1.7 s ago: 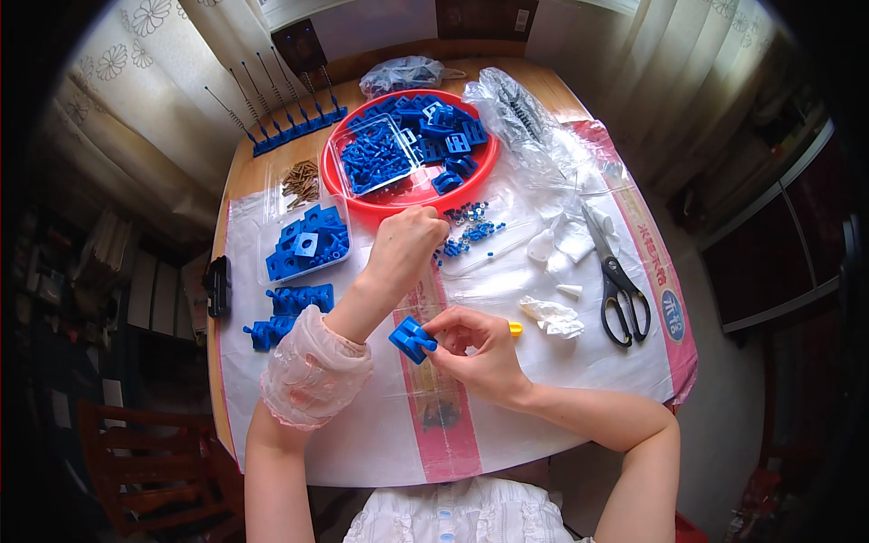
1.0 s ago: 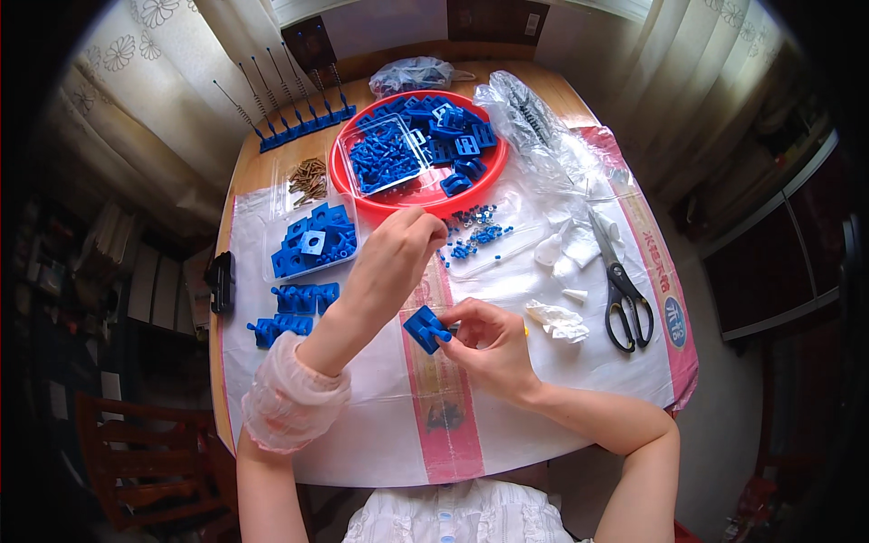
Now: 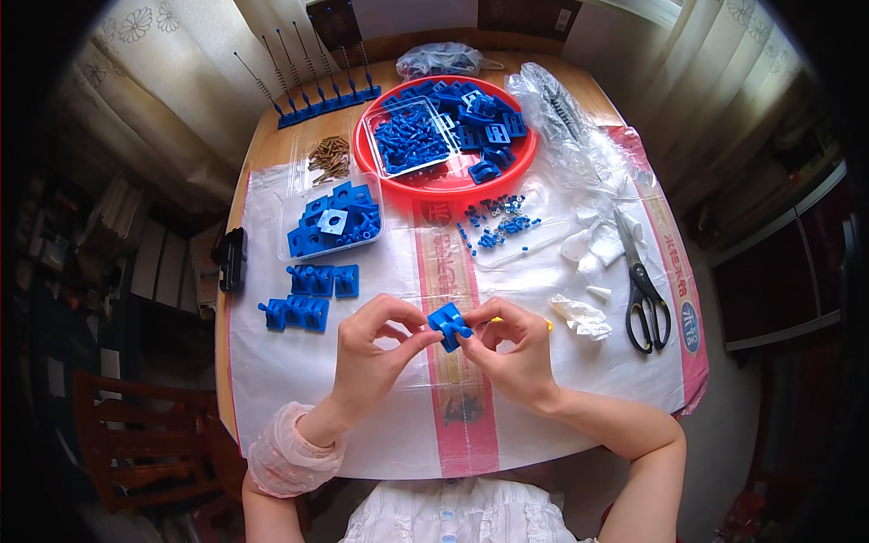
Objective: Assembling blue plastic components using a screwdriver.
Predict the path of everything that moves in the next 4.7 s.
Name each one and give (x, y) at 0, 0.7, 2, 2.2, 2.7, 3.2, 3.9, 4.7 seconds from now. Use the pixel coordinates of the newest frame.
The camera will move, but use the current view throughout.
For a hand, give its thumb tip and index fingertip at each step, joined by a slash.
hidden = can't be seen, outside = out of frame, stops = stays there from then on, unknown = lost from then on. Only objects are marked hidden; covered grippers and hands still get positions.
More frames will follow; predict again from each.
blue plastic swivel bracket: (448, 326) (447, 320) (443, 319) (439, 315) (425, 298) (416, 288) stops
yellow-handled screwdriver: (508, 322) (508, 322) (508, 322) (499, 322) (481, 323) (477, 287) (470, 316) (461, 325)
left hand: (434, 334)/(428, 320) (429, 324)/(433, 313) (429, 324)/(434, 304) (424, 317)/(431, 299) (407, 301)/(415, 284) (399, 295)/(405, 277) (401, 294)/(407, 276) (407, 299)/(411, 279)
right hand: (463, 336)/(464, 327) (457, 333)/(461, 325) (460, 327)/(455, 320) (463, 322)/(460, 312) (511, 332)/(518, 312) (503, 300)/(512, 285) (501, 322)/(503, 303) (496, 331)/(499, 310)

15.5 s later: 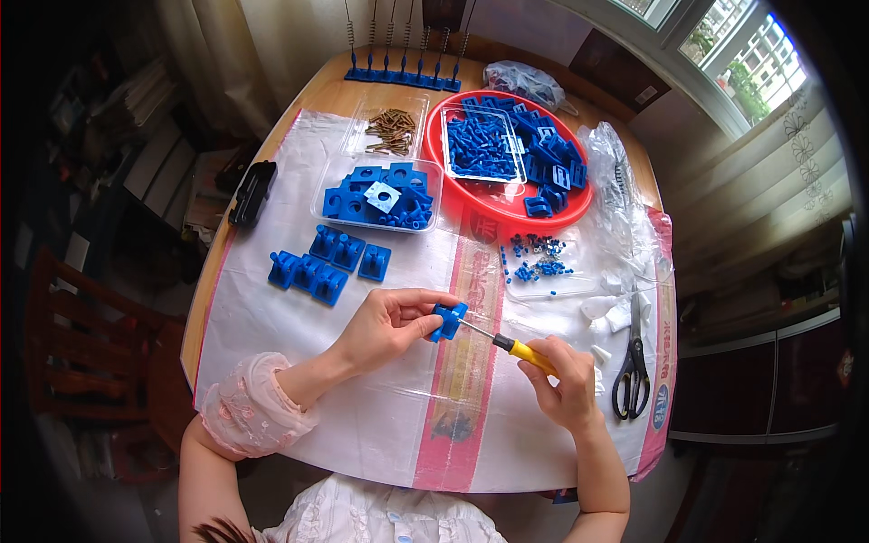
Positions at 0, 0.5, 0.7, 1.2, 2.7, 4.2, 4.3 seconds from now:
blue plastic swivel bracket: (447, 320) (446, 321) (446, 320) (445, 309) (477, 364) (473, 378) (473, 378)
yellow-handled screwdriver: (515, 348) (513, 349) (512, 348) (507, 343) (503, 402) (499, 408) (499, 408)
left hand: (440, 323)/(456, 301) (439, 324)/(457, 300) (439, 324)/(458, 301) (439, 314)/(454, 290) (466, 379)/(487, 345) (469, 384)/(482, 367) (470, 384)/(483, 368)
right hand: (522, 362)/(531, 348) (519, 364)/(526, 355) (518, 363)/(523, 357) (514, 359)/(520, 354) (484, 376)/(487, 359) (478, 382)/(488, 374) (478, 382)/(488, 374)

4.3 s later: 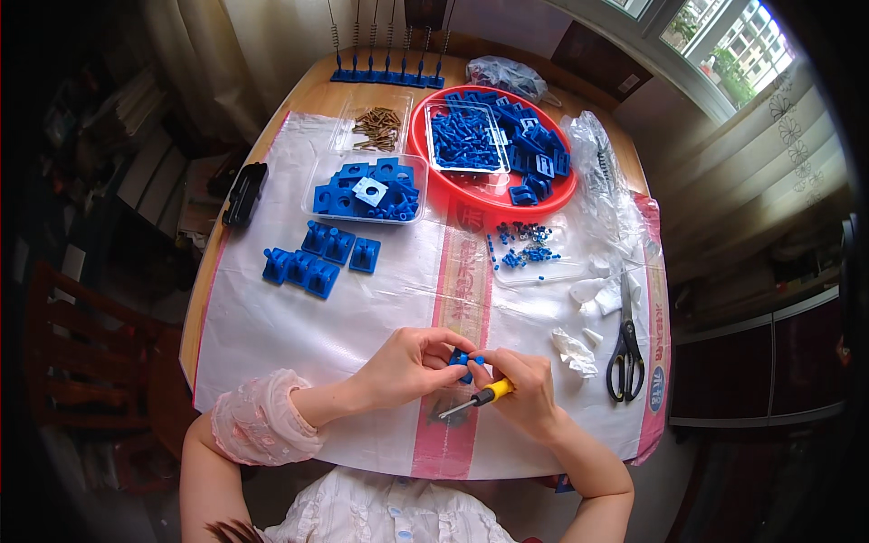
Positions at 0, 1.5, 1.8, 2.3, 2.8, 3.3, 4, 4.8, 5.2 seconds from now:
blue plastic swivel bracket: (466, 364) (431, 298) (428, 303) (429, 313) (420, 315) (419, 312) (412, 291) (447, 331) (459, 363)
yellow-handled screwdriver: (493, 392) (493, 333) (490, 335) (491, 347) (489, 348) (526, 318) (505, 326) (515, 342) (505, 358)
left hand: (462, 370)/(475, 353) (428, 297)/(442, 290) (433, 304)/(443, 297) (436, 315)/(446, 307) (437, 323)/(449, 315) (425, 303)/(448, 299) (402, 281)/(439, 296) (452, 354)/(470, 320) (458, 386)/(472, 353)
right hand: (471, 367)/(480, 359) (501, 344)/(505, 327) (498, 349)/(502, 328) (498, 358)/(501, 342) (492, 360)/(497, 345) (525, 330)/(521, 322) (502, 339)/(503, 328) (489, 350)/(494, 340) (475, 363)/(480, 345)

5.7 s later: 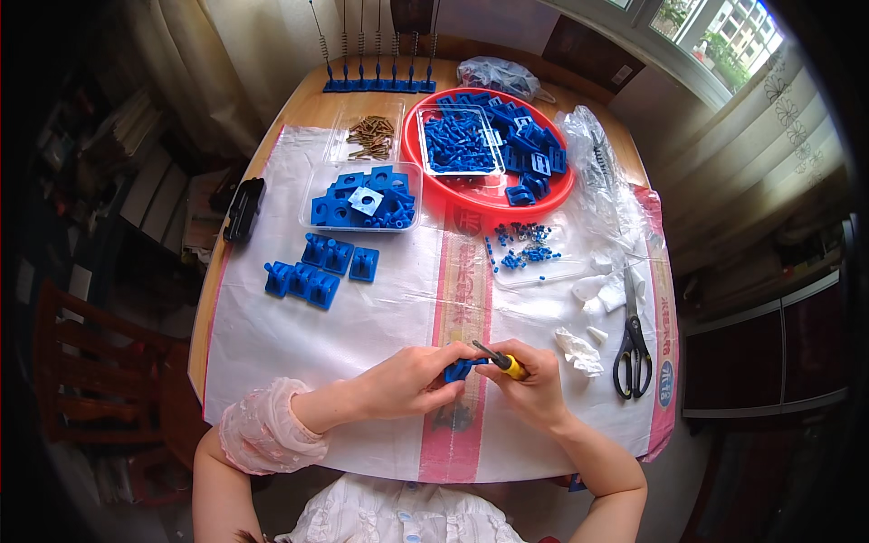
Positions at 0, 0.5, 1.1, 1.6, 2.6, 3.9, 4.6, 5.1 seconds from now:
blue plastic swivel bracket: (460, 369) (461, 369) (459, 367) (449, 333) (438, 311) (466, 349) (449, 325) (436, 308)
yellow-handled screwdriver: (506, 364) (506, 366) (501, 377) (509, 352) (512, 352) (485, 374) (499, 350) (501, 342)
left hand: (458, 389)/(479, 357) (460, 390)/(478, 358) (465, 388)/(478, 361) (452, 343)/(468, 312) (426, 306)/(452, 295) (460, 349)/(478, 339) (441, 317)/(464, 312) (427, 298)/(450, 291)
right hand: (477, 370)/(480, 353) (476, 370)/(481, 353) (480, 375)/(479, 358) (486, 354)/(487, 330) (488, 356)/(490, 348) (471, 383)/(471, 365) (488, 362)/(501, 340) (498, 354)/(507, 334)

